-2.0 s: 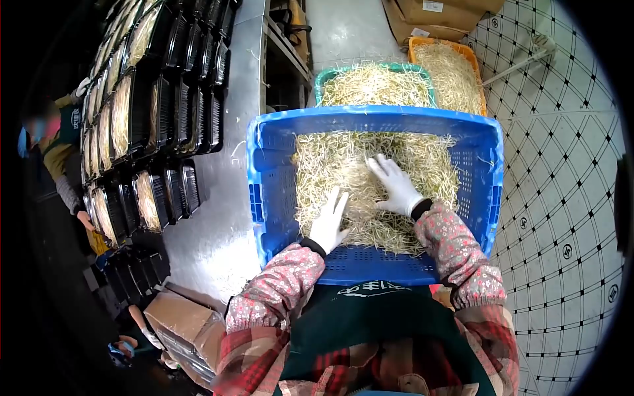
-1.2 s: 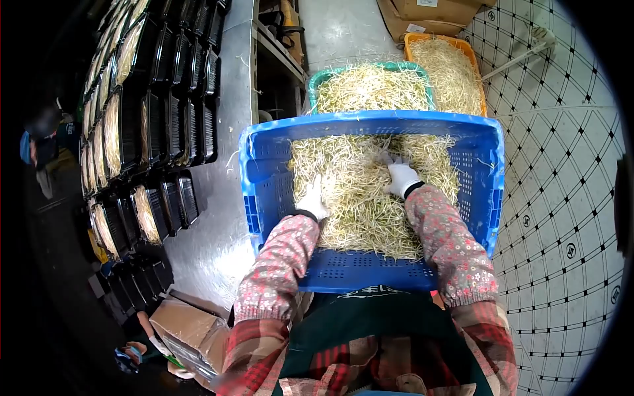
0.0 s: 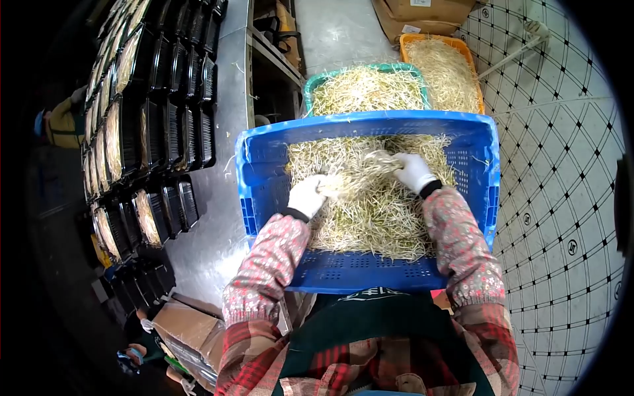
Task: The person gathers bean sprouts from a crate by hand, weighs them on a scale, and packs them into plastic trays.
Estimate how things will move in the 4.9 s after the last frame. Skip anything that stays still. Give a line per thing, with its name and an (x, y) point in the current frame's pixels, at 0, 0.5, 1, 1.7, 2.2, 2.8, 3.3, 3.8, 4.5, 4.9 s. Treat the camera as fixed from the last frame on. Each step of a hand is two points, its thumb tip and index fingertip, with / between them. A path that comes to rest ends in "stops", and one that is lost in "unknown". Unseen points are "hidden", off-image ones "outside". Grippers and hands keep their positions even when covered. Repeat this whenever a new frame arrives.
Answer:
black plastic tray: hidden (243, 321) (243, 321) (243, 321) (243, 330) (225, 357) (219, 351) (234, 332) stops
handful of bean sprouts: (359, 175) (360, 182) (355, 178) (345, 171) (236, 350) (226, 356) (219, 350) (233, 343) (237, 330) (237, 330)
left hand: (327, 190)/(328, 179) (333, 213)/(327, 184) (310, 273)/(300, 260) (263, 350)/(265, 342) (250, 345)/(251, 345) (236, 375)/(238, 372) (229, 367)/(232, 364) (263, 361)/(262, 352) outside outside
right hand: (394, 170)/(392, 161) (382, 183)/(385, 150) (364, 187)/(363, 156) (351, 197)/(339, 178) (245, 364)/(219, 352) (223, 287)/(208, 270) (264, 343)/(255, 342) (234, 353)/(226, 346) (204, 361)/(203, 358) (243, 315)/(227, 305)

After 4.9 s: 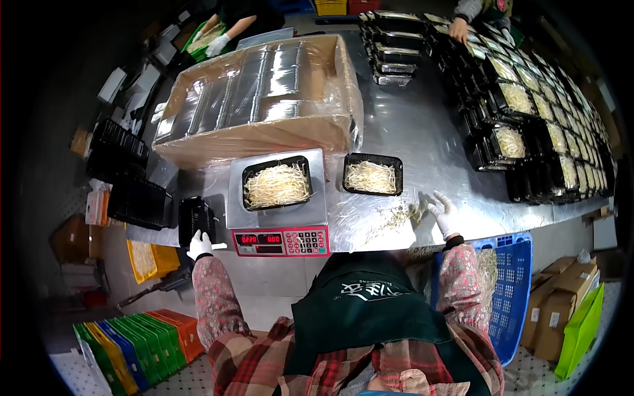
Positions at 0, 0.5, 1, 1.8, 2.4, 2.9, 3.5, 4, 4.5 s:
black plastic tray: (196, 220) (231, 134) (385, 159) (373, 157) stops
handful of bean sprouts: hidden hidden hidden (470, 278) (448, 271) (453, 275) (486, 289) (485, 285) (490, 277)
left hand: (203, 234)/(199, 230) (257, 184)/(250, 181) (429, 189)/(435, 166) (463, 274)/(466, 275) (435, 264)/(443, 260) (443, 274)/(444, 272) (477, 282)/(483, 277) (475, 286)/(474, 280) (470, 288)/(470, 274)
right hand: (427, 207)/(433, 190) (436, 229)/(451, 214) (471, 292)/(485, 289) (464, 290)/(468, 280) (449, 284)/(453, 273) (459, 282)/(467, 273) (485, 298)/(487, 295) (483, 292)/(493, 283) (489, 287)/(496, 277)

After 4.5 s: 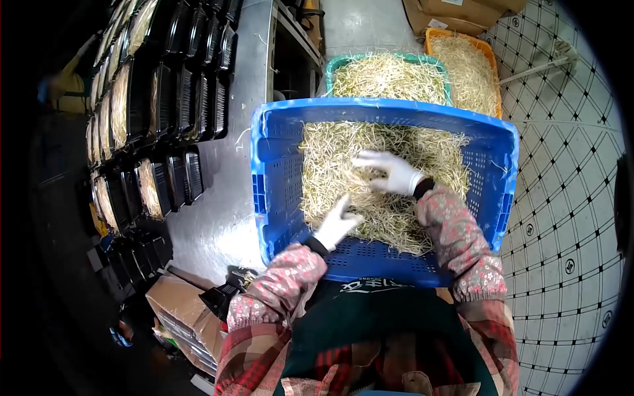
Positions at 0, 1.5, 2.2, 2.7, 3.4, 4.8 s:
handful of bean sprouts: (349, 180) (365, 177) (368, 163) (353, 171) (304, 185) (233, 322)
left hand: (361, 217)/(348, 193) (353, 206)/(351, 174) (341, 184)/(345, 166) (322, 202)/(314, 186) (242, 322)/(240, 314) (243, 365)/(246, 358)
right hand: (369, 179)/(353, 161) (385, 180)/(375, 149) (395, 157)/(395, 152) (362, 188)/(371, 137) (301, 218)/(289, 196) (217, 342)/(211, 337)

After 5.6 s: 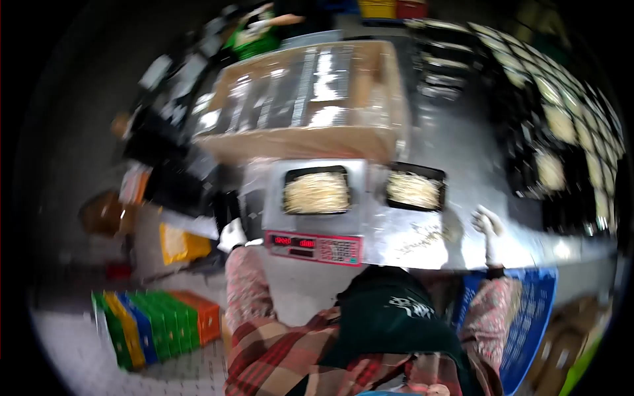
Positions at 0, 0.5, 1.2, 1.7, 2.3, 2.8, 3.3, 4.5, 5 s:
black plastic tray: (227, 211) (412, 154) (407, 163) stops
left hand: (235, 219)/(231, 223) (392, 191)/(399, 183) (488, 306)/(495, 297) (467, 322)/(456, 310) (476, 321)/(459, 314) (469, 306)/(446, 303) (488, 310)/(470, 312) (486, 294)/(476, 296) (498, 323)/(490, 322)
right hand: (483, 218)/(480, 209) (493, 248)/(490, 239) (494, 341)/(496, 341) (489, 323)/(487, 328) (490, 322)/(480, 328) (487, 320)/(473, 326) (492, 319)/(476, 329) (490, 323)/(491, 316) (500, 327)/(501, 327)

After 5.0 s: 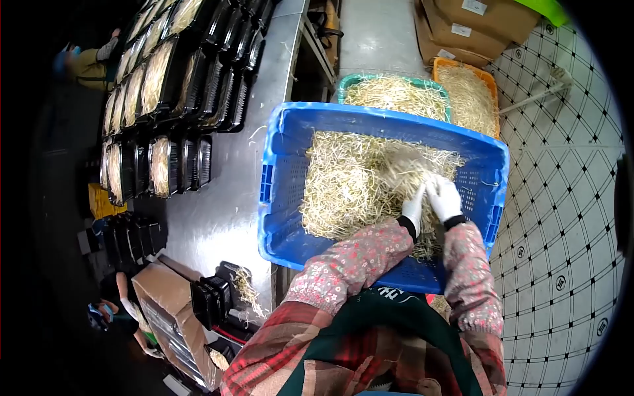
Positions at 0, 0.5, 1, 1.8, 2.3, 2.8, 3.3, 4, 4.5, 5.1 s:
handful of bean sprouts: hidden hidden hidden hidden (353, 178) (354, 179) (362, 176) (359, 177) (339, 185) (361, 177)
left hand: (420, 184)/(420, 189) (350, 192)/(353, 183) (333, 192)/(334, 188) (342, 192)/(347, 181) (342, 178)/(344, 172) (340, 231)/(327, 188) (351, 185)/(352, 159) (336, 202)/(343, 173) (299, 253)/(297, 237) (211, 315)/(197, 310)
right hand: (427, 184)/(431, 175) (365, 189)/(368, 174) (392, 182)/(401, 169) (374, 187)/(391, 173) (358, 181)/(365, 174) (373, 190)/(396, 151) (379, 184)/(374, 154) (370, 187)/(379, 162) (351, 201)/(359, 158) (369, 194)/(369, 157)

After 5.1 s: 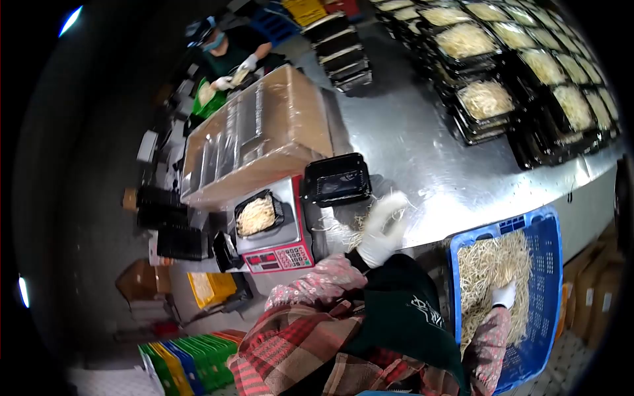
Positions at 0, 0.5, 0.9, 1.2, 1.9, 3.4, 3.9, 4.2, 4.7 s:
black tray of bean sprouts: (258, 215) (254, 214) (254, 215) (254, 215) (254, 215) (254, 215) (244, 218) (254, 215) (248, 216)
handful of bean sprouts: (503, 277) (507, 276) (513, 273) (520, 282) (234, 205) (251, 215) (240, 218) stops
left hand: (404, 221)/(404, 202) (283, 234)/(271, 225) (261, 260)/(253, 252) (246, 268)/(238, 261) (217, 239)/(219, 229) (262, 223)/(252, 204) (242, 237)/(218, 215) (249, 230)/(229, 210) (250, 234)/(226, 208)
right hand: (492, 288)/(516, 276) (496, 288)/(519, 277) (506, 280)/(516, 275) (528, 286)/(535, 287) (247, 206)/(248, 193) (272, 216)/(272, 207) (302, 177)/(310, 175) (254, 215)/(254, 199) (288, 189)/(289, 179)

